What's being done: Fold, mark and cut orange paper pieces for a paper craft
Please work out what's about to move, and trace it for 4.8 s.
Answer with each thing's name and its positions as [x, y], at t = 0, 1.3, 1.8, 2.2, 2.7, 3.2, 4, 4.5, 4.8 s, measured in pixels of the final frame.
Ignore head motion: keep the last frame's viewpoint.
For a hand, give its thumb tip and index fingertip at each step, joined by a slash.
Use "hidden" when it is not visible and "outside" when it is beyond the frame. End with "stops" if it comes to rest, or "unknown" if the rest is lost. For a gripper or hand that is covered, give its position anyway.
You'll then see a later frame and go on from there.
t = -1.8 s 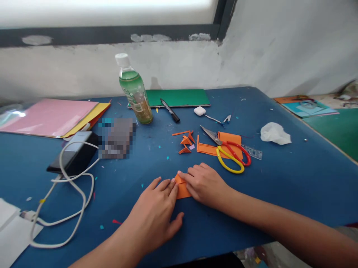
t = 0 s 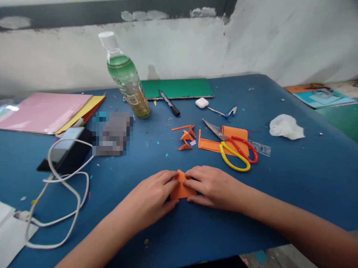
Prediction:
small folded orange paper: [182, 187] [180, 179] [180, 179] [181, 178] [182, 180] [180, 180] [180, 176] stops
left hand: [175, 197]/[182, 182] [174, 186]/[173, 192] [174, 198]/[180, 191] [173, 199]/[181, 188] [166, 200]/[173, 198] [175, 187]/[174, 192] [176, 185]/[180, 186] [162, 200]/[171, 190] [172, 200]/[181, 187]
right hand: [189, 199]/[187, 186] [187, 179]/[190, 183] [186, 179]/[190, 183] [189, 186]/[186, 185] [207, 191]/[195, 187] [186, 188]/[188, 184] [185, 180]/[186, 183] [187, 181]/[191, 177] [191, 182]/[178, 183]

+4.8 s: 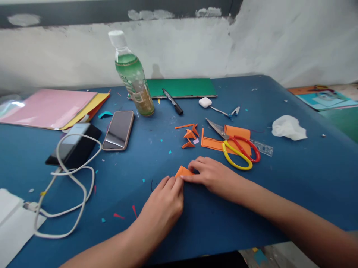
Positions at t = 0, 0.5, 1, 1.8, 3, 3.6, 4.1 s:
small folded orange paper: [183, 173] [183, 175] [182, 178] [181, 176] [188, 187] stops
left hand: [175, 195]/[184, 183] [172, 183]/[176, 188] [180, 182]/[184, 179] [180, 183]/[172, 179] [181, 191]/[180, 196] [179, 185]/[181, 183] [179, 186]/[179, 188]
right hand: [194, 178]/[181, 179] [194, 181]/[194, 182] [191, 181]/[187, 183] [187, 177]/[190, 174] [199, 183]/[195, 189] [196, 180]/[190, 178] [195, 180]/[193, 181]

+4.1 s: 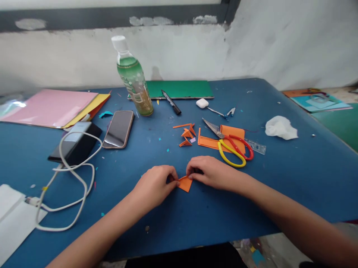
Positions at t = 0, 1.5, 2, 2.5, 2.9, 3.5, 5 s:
small folded orange paper: [185, 183] [185, 185] [193, 193] [186, 177] [184, 175] stops
left hand: [175, 182]/[176, 184] [174, 186]/[183, 183] [192, 191]/[193, 195] [185, 179]/[184, 178] [184, 177]/[186, 179] [184, 177]/[188, 176] [181, 175]/[184, 175]
right hand: [191, 176]/[188, 177] [193, 182]/[191, 182] [193, 186]/[193, 184] [188, 187]/[180, 177] [189, 177]/[181, 178] [192, 175]/[187, 179] [187, 174]/[185, 176]

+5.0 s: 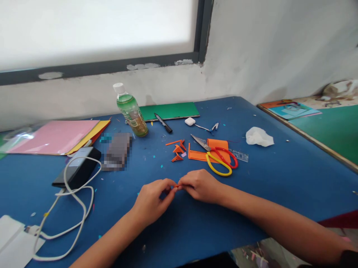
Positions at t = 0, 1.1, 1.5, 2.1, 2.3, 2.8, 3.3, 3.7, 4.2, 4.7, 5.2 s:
small folded orange paper: [177, 186] [164, 163] stops
L-shaped orange paper sheet: [217, 149] [217, 152] [219, 147] [165, 183] [168, 205] [173, 202] [168, 200] [183, 204] [180, 200] stops
red and yellow scissors: [213, 153] [225, 142] [243, 132] [214, 156] [207, 163] stops
clear plastic ruler: [235, 155] [235, 155] [235, 155] [235, 155] [235, 155] [235, 155] [215, 146] [193, 161] [180, 187] stops
long thin orange paper strip: [198, 159] hidden hidden [172, 211] [198, 218] stops
left hand: [174, 188]/[177, 188] [205, 162]/[202, 155] [211, 154]/[208, 149] [166, 208]/[168, 188] [164, 244]/[169, 231] [164, 227]/[167, 197] [148, 220]/[158, 207] [166, 217]/[171, 211] [164, 206]/[172, 196] [165, 202]/[172, 195] [165, 202]/[173, 195]
right hand: [180, 187]/[178, 189] [228, 145]/[228, 143] [246, 139]/[247, 132] [223, 163]/[216, 154] [218, 167]/[213, 158] [225, 149]/[225, 144] [221, 153]/[226, 148] [206, 170]/[197, 155] [194, 192]/[185, 184] [194, 188]/[188, 185] [194, 188]/[187, 184]

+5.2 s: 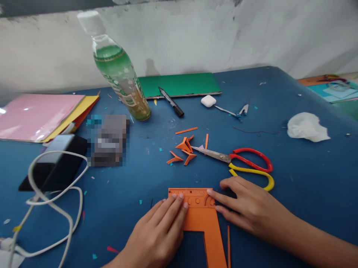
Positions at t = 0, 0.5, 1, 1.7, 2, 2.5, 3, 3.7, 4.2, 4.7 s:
L-shaped orange paper sheet: [199, 216] [199, 216] [199, 216] [187, 191] [188, 192] [186, 193] [192, 194] stops
clear plastic ruler: [201, 199] [202, 200] [203, 199] [185, 172] [179, 172] [178, 167] [179, 163] stops
left hand: [180, 222]/[190, 208] [179, 219]/[189, 207] [168, 226]/[174, 192] [206, 238]/[206, 205] [194, 239]/[204, 206] [164, 206]/[173, 198] [180, 229]/[187, 211] [180, 226]/[185, 208] stops
right hand: [222, 204]/[208, 193] [221, 204]/[209, 193] [221, 204]/[208, 192] [201, 160]/[183, 167] [200, 160]/[182, 167] [202, 155]/[184, 165] [196, 157]/[180, 161] stops

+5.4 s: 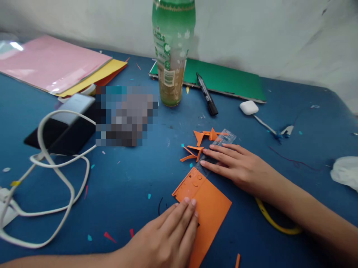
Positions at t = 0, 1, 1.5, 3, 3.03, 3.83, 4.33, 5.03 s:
L-shaped orange paper sheet: [207, 205] [200, 201] [199, 197] [204, 199] stops
red and yellow scissors: [268, 216] [268, 216] [268, 216] hidden hidden [254, 160] stops
clear plastic ruler: [204, 167] [254, 238] [291, 208] [248, 230] [247, 229] [242, 226] [228, 204] [224, 197]
black marker pen: [207, 95] [207, 95] [207, 95] [207, 95] [207, 95] [268, 127] [262, 210] [267, 218]
left hand: [191, 239]/[199, 219] [198, 220]/[205, 179] [209, 231]/[196, 199] [201, 225]/[207, 214] [202, 225]/[207, 214] [213, 265]/[219, 229] [212, 259]/[225, 222] [212, 241]/[218, 207]
right hand: [221, 167]/[202, 163] outside/[269, 244] [318, 241]/[301, 208] unknown

